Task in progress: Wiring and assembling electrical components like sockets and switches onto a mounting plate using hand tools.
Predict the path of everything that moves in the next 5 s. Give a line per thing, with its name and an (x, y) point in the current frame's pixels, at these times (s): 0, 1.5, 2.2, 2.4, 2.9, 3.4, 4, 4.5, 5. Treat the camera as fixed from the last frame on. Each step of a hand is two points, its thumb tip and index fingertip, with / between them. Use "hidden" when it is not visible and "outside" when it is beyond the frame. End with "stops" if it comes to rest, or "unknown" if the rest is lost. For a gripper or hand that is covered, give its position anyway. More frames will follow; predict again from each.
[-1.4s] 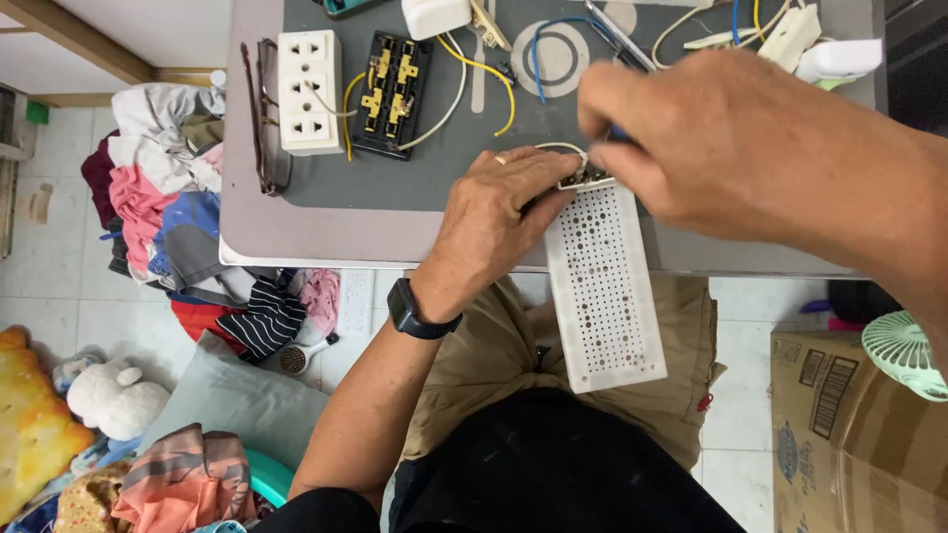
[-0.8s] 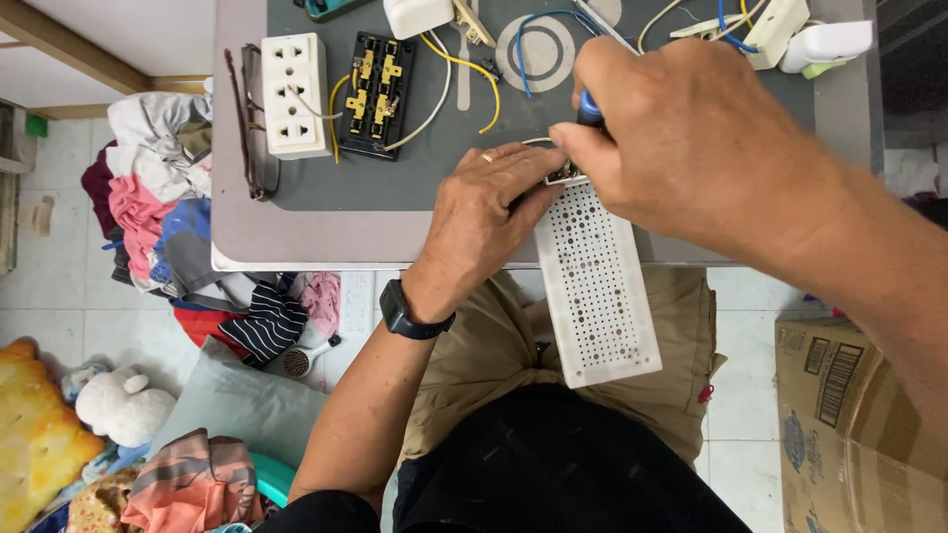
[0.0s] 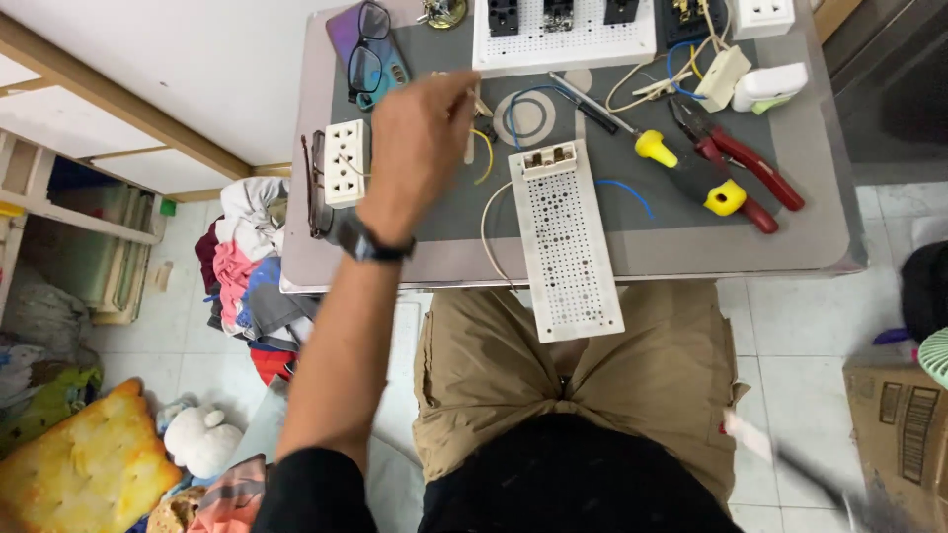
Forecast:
blue-capped screwdriver: hidden (634, 357) (629, 351) (629, 351) (638, 343) (642, 339) (635, 343) (662, 372) (736, 298)
cream rectangular fuse cover: (480, 107) (556, 158) (555, 160) (558, 162) (557, 159) (556, 153) (554, 149) (542, 140) (542, 140)
white rocker switch with yellow and white wires: (428, 95) (428, 95) (428, 95) (428, 95) (428, 95) (428, 95) (428, 95) (425, 96) (393, 9)
left hand: (467, 97)/(477, 82) (552, 171)/(569, 144) (542, 191)/(550, 135) (536, 188)/(557, 150) (540, 181)/(555, 143) (551, 170)/(557, 134) (532, 197)/(550, 141) (428, 119)/(419, 68) (417, 63)/outside
right hand: (888, 462)/(883, 427) (616, 328)/(589, 319) (594, 326)/(580, 325) (592, 326)/(582, 336) (601, 323)/(573, 315) (603, 309)/(594, 324) (600, 307)/(584, 314) (630, 336)/(607, 329) (687, 262)/(664, 243)

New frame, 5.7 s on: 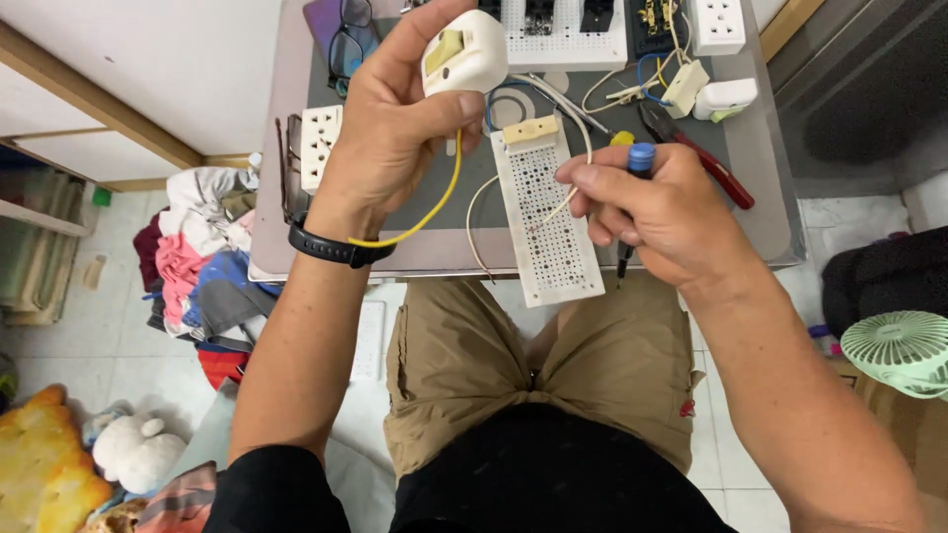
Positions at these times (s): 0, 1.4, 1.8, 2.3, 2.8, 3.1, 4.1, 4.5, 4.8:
blue-capped screwdriver: (633, 200) (581, 133) (573, 146) (589, 178) (569, 150) (559, 150) (533, 152) (647, 282) (604, 309)
white rocker switch with yellow and white wires: (464, 56) (464, 129) (460, 112) (517, 91) (508, 87) (504, 89) (495, 95) (492, 108) (489, 133)
left hand: (483, 103)/(470, 5) (478, 156)/(473, 97) (464, 141)/(470, 70) (489, 126)/(529, 49) (486, 119)/(523, 42) (484, 125)/(518, 45) (482, 130)/(503, 47) (496, 137)/(501, 69) (491, 153)/(513, 76)
right hand: (575, 171)/(563, 182) (559, 132)/(571, 146) (544, 152)/(548, 163) (552, 181)/(607, 207) (540, 148)/(567, 172) (542, 146)/(563, 164) (517, 150)/(544, 169) (602, 272)/(628, 319) (564, 278)/(552, 283)

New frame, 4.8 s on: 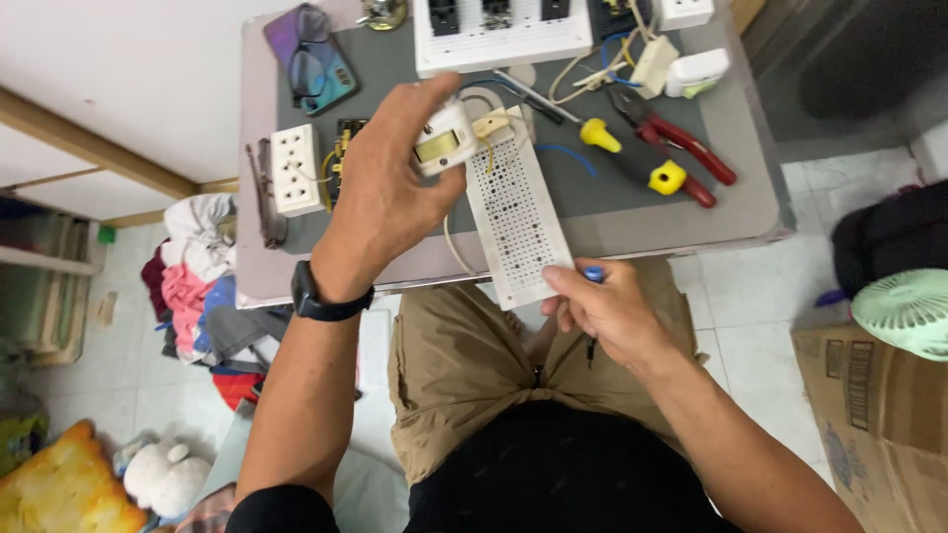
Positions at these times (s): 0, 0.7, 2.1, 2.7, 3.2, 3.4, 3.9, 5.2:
white perforated mounting plate: (515, 209) (538, 186) (517, 207) (552, 200) (562, 202) (566, 208) (554, 214) (555, 223)
blue-capped screwdriver: (592, 303) (636, 303) (612, 316) (643, 309) (652, 310) (650, 308) (644, 313) (645, 322)
cream rectangular fuse cover: (487, 124) (486, 77) (459, 118) (506, 91) (524, 84) (523, 95) (511, 87) (531, 87)
white rocker switch with yellow and white wires: (441, 141) (370, 176) (454, 196) (509, 183) (513, 175) (511, 155) (522, 139) (532, 124)
left hand: (448, 161)/(457, 80) (381, 187)/(405, 149) (512, 221)/(471, 176) (517, 204)/(541, 152) (525, 191)/(530, 126) (531, 178)/(511, 120) (532, 166)/(509, 111) (536, 152)/(502, 91)
right hand: (548, 275)/(538, 281) (585, 286)/(570, 280) (567, 307)/(561, 309) (603, 297)/(574, 289) (613, 290)/(579, 293) (606, 299)/(584, 302) (602, 295)/(587, 323) (598, 306)/(572, 320)

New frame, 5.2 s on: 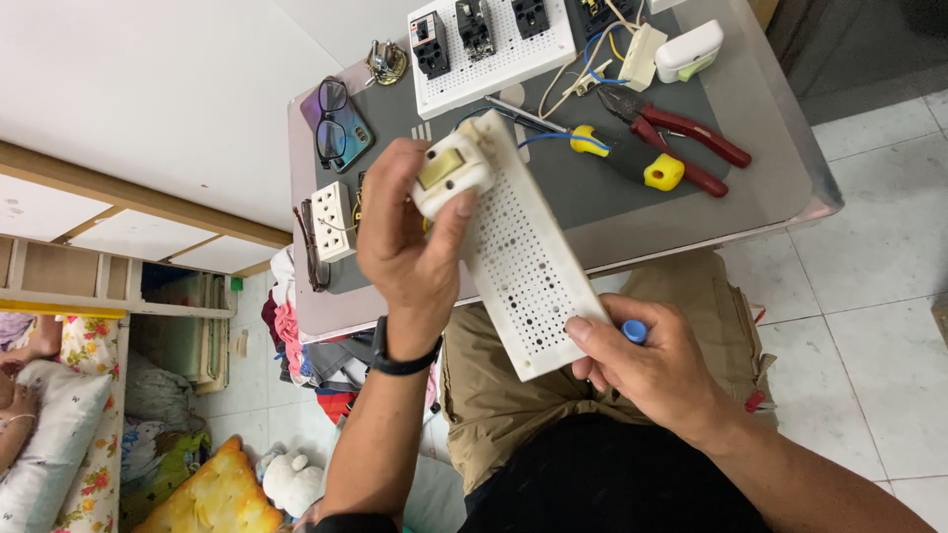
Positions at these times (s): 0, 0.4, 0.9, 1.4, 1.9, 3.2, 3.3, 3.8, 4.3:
white perforated mounting plate: (521, 249) (541, 235) (545, 249) (548, 248) (555, 244) (537, 252) (536, 254) (526, 242) (498, 248)
blue-capped screwdriver: (630, 338) (653, 339) (660, 341) (676, 345) (666, 354) (630, 368) (631, 361) (589, 354) (524, 357)
cream rectangular fuse cover: (470, 132) (479, 124) (490, 130) (475, 137) (484, 134) (466, 176) (467, 174) (473, 172) (462, 169)
white rocker switch with yellow and white wires: (450, 175) (460, 179) (467, 164) (462, 196) (478, 189) (490, 230) (477, 218) (475, 216) (458, 207)
left hand: (463, 197)/(413, 155) (474, 195)/(428, 155) (490, 189)/(440, 155) (487, 215)/(447, 183) (493, 222)/(444, 177) (486, 256)/(470, 216) (478, 245)/(459, 208) (500, 244)/(450, 205) (467, 212)/(443, 180)
right hand: (574, 326)/(558, 340) (596, 320)/(580, 334) (601, 327)/(587, 351) (616, 335)/(586, 338) (607, 340)/(588, 342) (581, 361)/(608, 375) (582, 357)/(581, 357) (548, 339)/(563, 354) (488, 341)/(526, 355)

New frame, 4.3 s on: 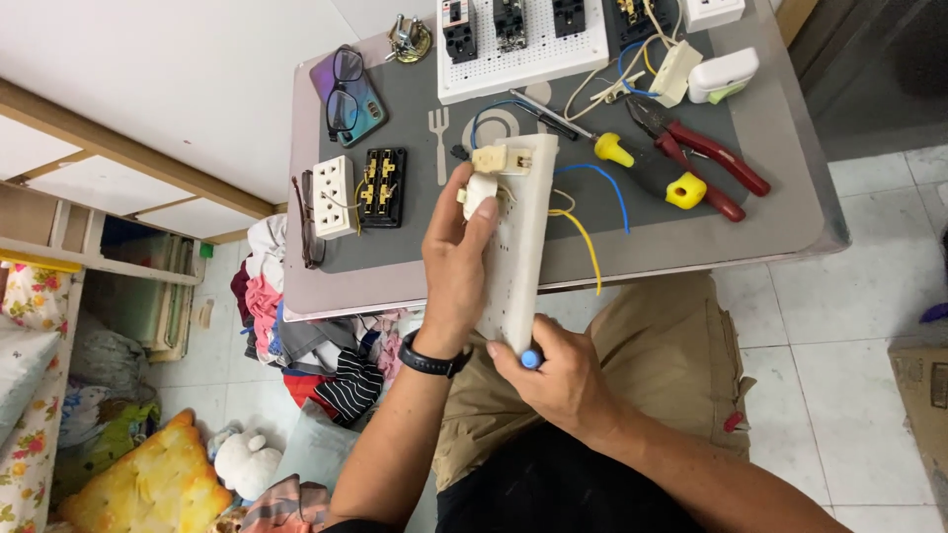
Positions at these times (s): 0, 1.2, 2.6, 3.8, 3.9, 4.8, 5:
white perforated mounting plate: (517, 244) (529, 253) (498, 230) (523, 227) stops
blue-capped screwdriver: (530, 358) (610, 322) (660, 299) (620, 226) (621, 227) (633, 230) (632, 231)
cream rectangular fuse cover: (490, 158) (544, 176) (538, 186) (541, 185) stops
white rocker switch with yellow and white wires: (480, 197) (520, 231) (506, 210) (509, 197) stops
left hand: (490, 203)/(466, 167) (544, 299)/(516, 183) (505, 235)/(506, 185) (505, 221)/(498, 174) (507, 221)/(498, 175) (510, 214)/(496, 174) (504, 213)/(494, 174)
right hand: (495, 338)/(532, 356) (593, 266)/(570, 280) (620, 269)/(607, 234) (588, 214)/(570, 193) (588, 214)/(570, 197) (596, 208)/(573, 204) (595, 208)/(574, 185)

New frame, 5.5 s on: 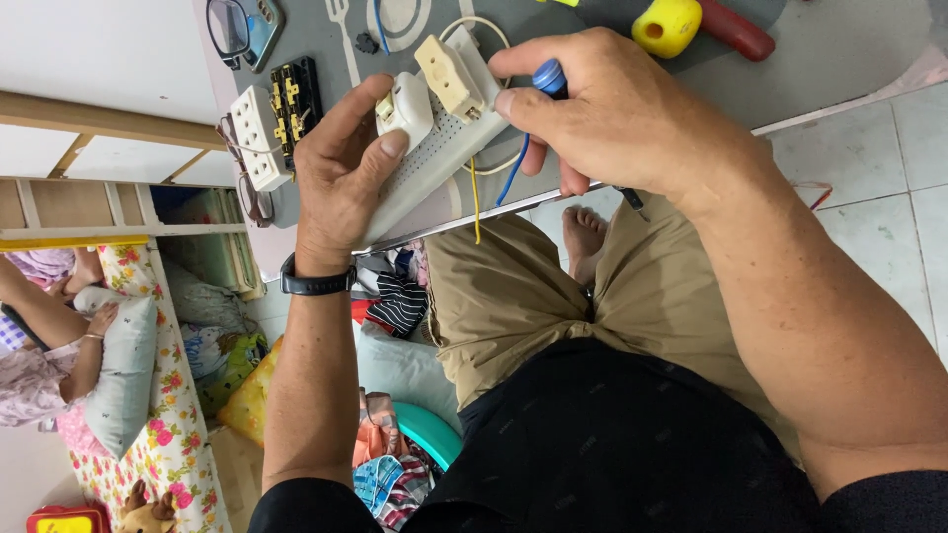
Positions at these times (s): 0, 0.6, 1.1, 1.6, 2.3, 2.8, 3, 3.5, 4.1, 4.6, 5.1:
white perforated mounting plate: (432, 148) (434, 147) (404, 153) (395, 160) (397, 159) (404, 162) (412, 151) (413, 147) (407, 148) stops
blue-capped screwdriver: (579, 120) (576, 116) (591, 110) (500, 97) (412, 92) (410, 75) (390, 86) (434, 61) outside (288, 80) (295, 84)
cream rectangular fuse cover: (443, 76) (443, 76) (441, 67) (424, 77) hidden hidden hidden hidden (442, 68) stops
white rocker switch with yellow and white wires: (404, 111) (411, 110) (412, 111) (414, 112) (400, 105) (418, 108) (406, 118) (430, 79) (422, 109) stops
left hand: (398, 138)/(381, 82) (413, 151)/(389, 85) (442, 145)/(396, 83) (439, 136)/(394, 77) (430, 134)/(337, 58) (454, 192)/(358, 141) (457, 177)/(362, 126) (466, 150)/(380, 102) (445, 148)/(396, 84) stops
right hand: (504, 102)/(491, 64) (500, 98)/(488, 61) (514, 51)/(496, 9) (444, 106)/(441, 67) (412, 130)/(430, 98) (417, 117)/(419, 90) (401, 134)/(404, 94) (432, 99)/(432, 60) outside (239, 40)/(220, 6) (250, 41)/(241, 30)

